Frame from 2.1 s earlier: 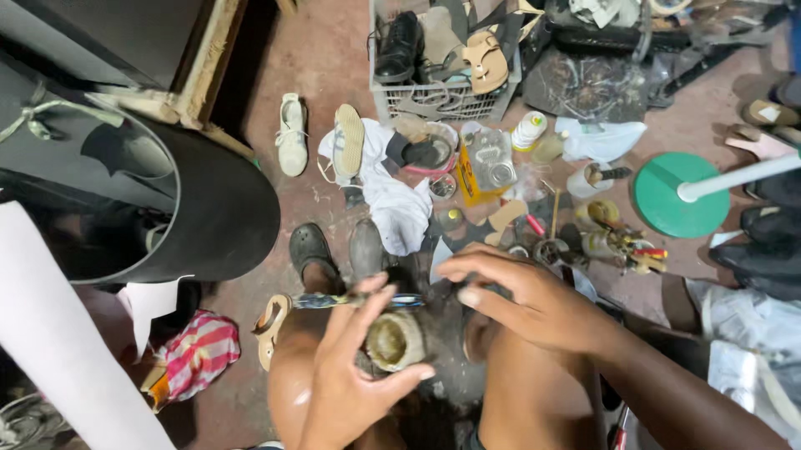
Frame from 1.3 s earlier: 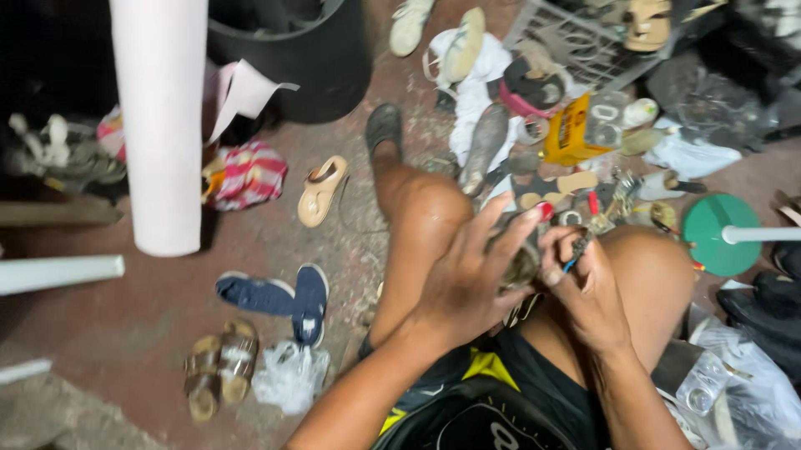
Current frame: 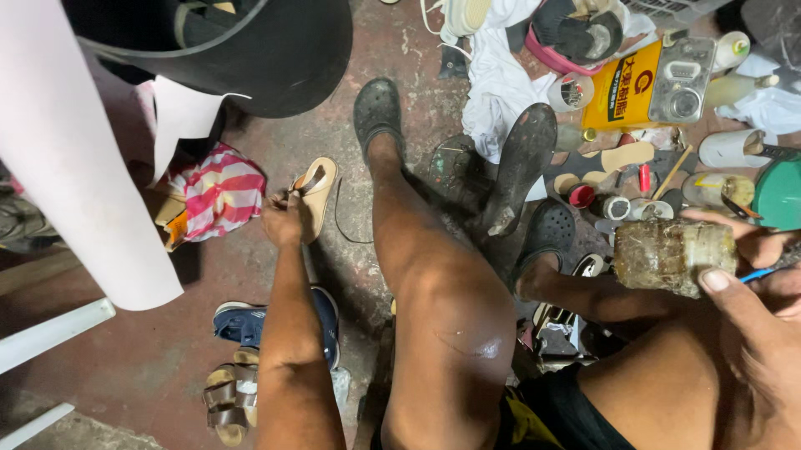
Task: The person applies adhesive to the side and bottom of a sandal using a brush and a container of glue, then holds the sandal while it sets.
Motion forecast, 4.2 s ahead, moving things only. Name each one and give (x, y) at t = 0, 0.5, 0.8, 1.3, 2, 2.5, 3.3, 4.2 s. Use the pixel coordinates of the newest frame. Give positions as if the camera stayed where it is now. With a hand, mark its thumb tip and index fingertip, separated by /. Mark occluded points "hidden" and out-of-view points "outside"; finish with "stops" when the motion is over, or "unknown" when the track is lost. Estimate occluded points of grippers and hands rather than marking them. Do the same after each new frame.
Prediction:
glue-crusted small jar: (672, 256) (659, 261) (649, 260) (647, 266) (637, 271) (592, 334) (554, 348) (554, 348)
glue-crusted blue toothbrush: (773, 266) (742, 276) (725, 276) (721, 284) (739, 279) (732, 301) (722, 336) (700, 331)
tan thong sandal: (314, 198) (310, 186) (312, 191) (312, 191) (295, 199) (320, 332) (435, 384) (267, 241)
left hand: (295, 189)/(284, 193) (307, 205)/(307, 207) (355, 252)/(348, 247) (340, 246)/(336, 240) (304, 208)/(291, 201) (319, 387)/(305, 374) outside/(421, 407) (259, 232)/(241, 229)
right hand: (707, 278)/(749, 279) (690, 283)/(724, 263) (673, 280)/(704, 276) (668, 285)/(698, 274) (642, 300)/(712, 287) (570, 385)/(616, 319) (763, 391)/(724, 370) (722, 330)/(680, 316)

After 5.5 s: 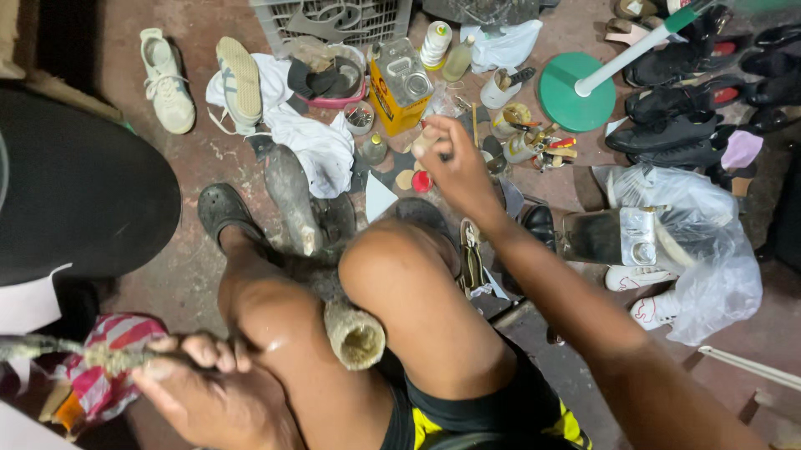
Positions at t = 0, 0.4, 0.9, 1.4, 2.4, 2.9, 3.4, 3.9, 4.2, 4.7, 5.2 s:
glue-crusted blue toothbrush: (94, 355) (132, 352) (154, 340) (199, 358) (338, 412) (313, 365) outside (149, 436) (155, 431) (160, 447) outside
yellow rectangular adhesive can: (399, 85) (399, 82) (407, 67) (489, 112) (515, 319) (478, 275) (464, 284) (459, 292) (464, 287) (484, 273) (516, 244)
small grey can stopper: hidden hidden hidden hidden (454, 440) (390, 356) (263, 387) (268, 376) (272, 374) (278, 386) (278, 395)
left hand: (156, 358)/(175, 342) (174, 325)/(170, 316) (228, 331)/(203, 320) (277, 267)/(262, 272) outside/(407, 405) (395, 367)/(368, 383) (257, 398)/(229, 427) (265, 386)/(238, 413) (268, 384)/(245, 409) (270, 397)/(247, 424) (273, 409)/(244, 437)
right hand: (417, 149)/(428, 115) (388, 101)/(435, 56) (405, 81)/(433, 15) (529, 165)/(594, 16) outside/(644, 251) (522, 364)/(557, 256) (498, 365)/(494, 277) (491, 358)/(485, 303) (492, 350)/(493, 291) (525, 342)/(540, 235) (546, 363)/(607, 195)

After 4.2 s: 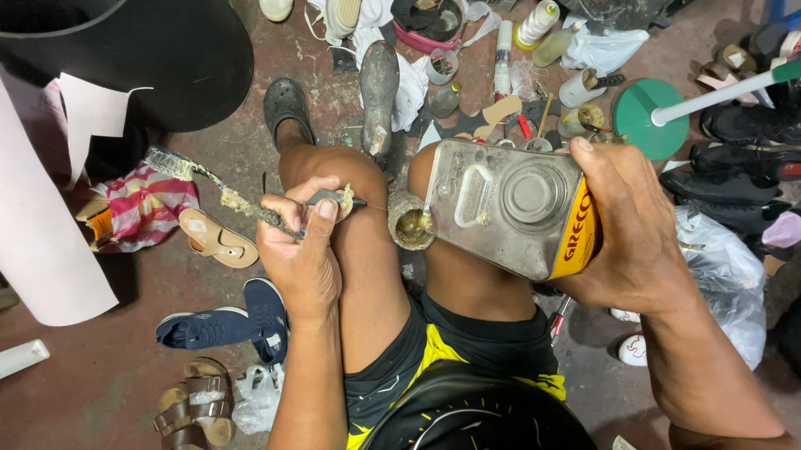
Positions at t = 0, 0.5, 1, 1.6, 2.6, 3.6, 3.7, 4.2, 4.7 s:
glue-crusted small jar: (411, 221) (411, 221) (411, 221) (411, 221) (411, 221) (411, 221) (411, 221) (418, 234) (439, 229)
glue-crusted blue toothbrush: (228, 196) (226, 211) (217, 220) (196, 216) (325, 188) (365, 295) (318, 242) (335, 234) (349, 228)
yellow rectangular adhesive can: (511, 210) (549, 203) (587, 187) (627, 201) (614, 229) (605, 218) (593, 214) (604, 210) (674, 237)
small grey can stopper: (330, 200) (329, 215) (327, 222) (327, 224) (468, 208) (466, 236) (451, 230) (444, 224) (491, 234)
left hand: (326, 204)/(296, 221) (323, 217)/(293, 236) (321, 229)/(287, 245) (316, 230)/(281, 243) (455, 219)/(398, 243) (461, 244)/(410, 265) (441, 252)/(386, 252) (439, 259)/(393, 206) (456, 264)/(404, 233)
right hand: (530, 246)/(583, 141) (561, 251)/(635, 119) (575, 273)/(710, 103) (621, 277)/(769, 115) (596, 304)/(731, 134) (585, 300)/(716, 136) (568, 303)/(704, 135) (579, 301)/(694, 137) (588, 308)/(770, 138)

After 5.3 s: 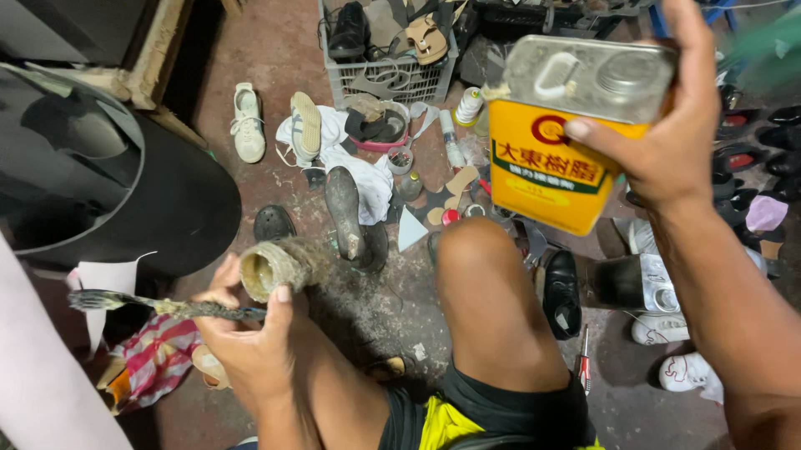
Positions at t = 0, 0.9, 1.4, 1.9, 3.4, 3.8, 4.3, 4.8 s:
glue-crusted small jar: (282, 269) (306, 366) (316, 284) (358, 271) (381, 290) stops
glue-crusted blue toothbrush: (169, 306) hidden hidden (458, 246) (472, 217) (466, 204) (415, 246) (382, 336)
tan thong sandal: (210, 368) (210, 368) (210, 368) hidden (225, 358) (226, 368) (208, 374) (274, 379)
yellow rectangular adhesive can: (573, 129) (441, 115) (441, 107) (427, 131) stops
left hand: (281, 285)/(231, 297) (237, 339)/(273, 333) (307, 296)/(274, 274) (379, 290)/(322, 265) (234, 346)/(208, 350) (209, 356)/(217, 361) (168, 430)/(185, 402) outside/(261, 403)
right hand: (570, 127)/(663, 13) (434, 100)/(466, 68) (433, 124)/(470, 85) (427, 253)/(410, 224) (468, 191)/(468, 198) (470, 186)/(464, 186) (424, 261)/(408, 257) (367, 388)/(363, 336)

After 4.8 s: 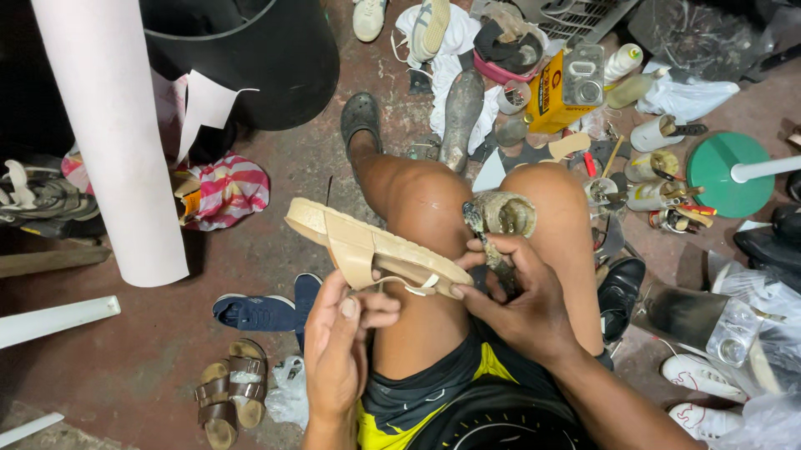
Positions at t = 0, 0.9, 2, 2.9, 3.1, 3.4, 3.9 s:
glue-crusted blue toothbrush: (493, 254) (588, 205) (575, 214) (465, 293) (448, 284) (441, 282) (457, 290)
tan thong sandal: (376, 250) (330, 306) (353, 301) (376, 294) stops
left hand: (350, 298)/(361, 265) (268, 288)/(281, 288) (314, 309)/(296, 281) (336, 305)/(320, 281) (336, 307)/(320, 281) (334, 305)/(319, 277) (340, 306)/(322, 284)
right hand: (459, 294)/(474, 247) (633, 266)/(632, 223) (608, 216)/(585, 204) (523, 312)/(494, 285) (494, 307)/(465, 282) (500, 303)/(457, 282) (510, 304)/(474, 289)

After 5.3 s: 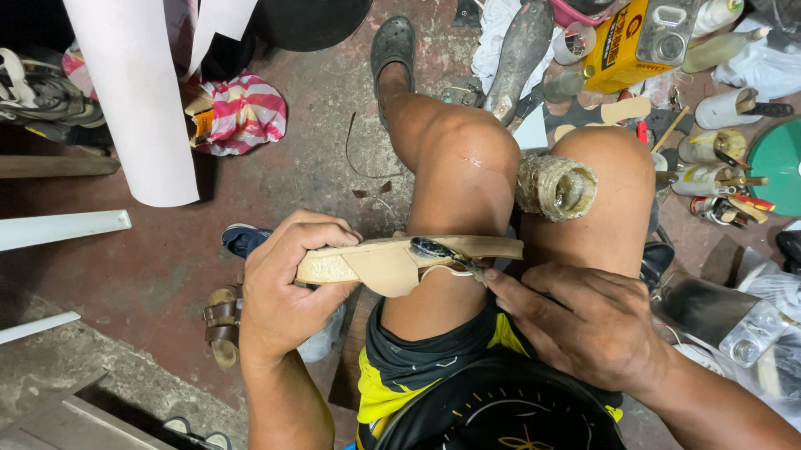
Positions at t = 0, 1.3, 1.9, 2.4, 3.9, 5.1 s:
glue-crusted blue toothbrush: (469, 265) (468, 264) (481, 271) (489, 272) (468, 266) (520, 277)
tan thong sandal: (407, 259) (405, 261) (404, 257) (402, 260) (394, 256) (386, 252)
left hand: (361, 267)/(347, 239) (361, 266)/(344, 236) (357, 262)/(342, 231) (357, 263)/(341, 234) (346, 254)/(331, 229) (338, 253)/(318, 224)
right hand: (513, 304)/(493, 279) (521, 298)/(498, 269) (540, 300)/(513, 278) (552, 302)/(521, 277) (526, 297)/(492, 271) (577, 312)/(550, 281)

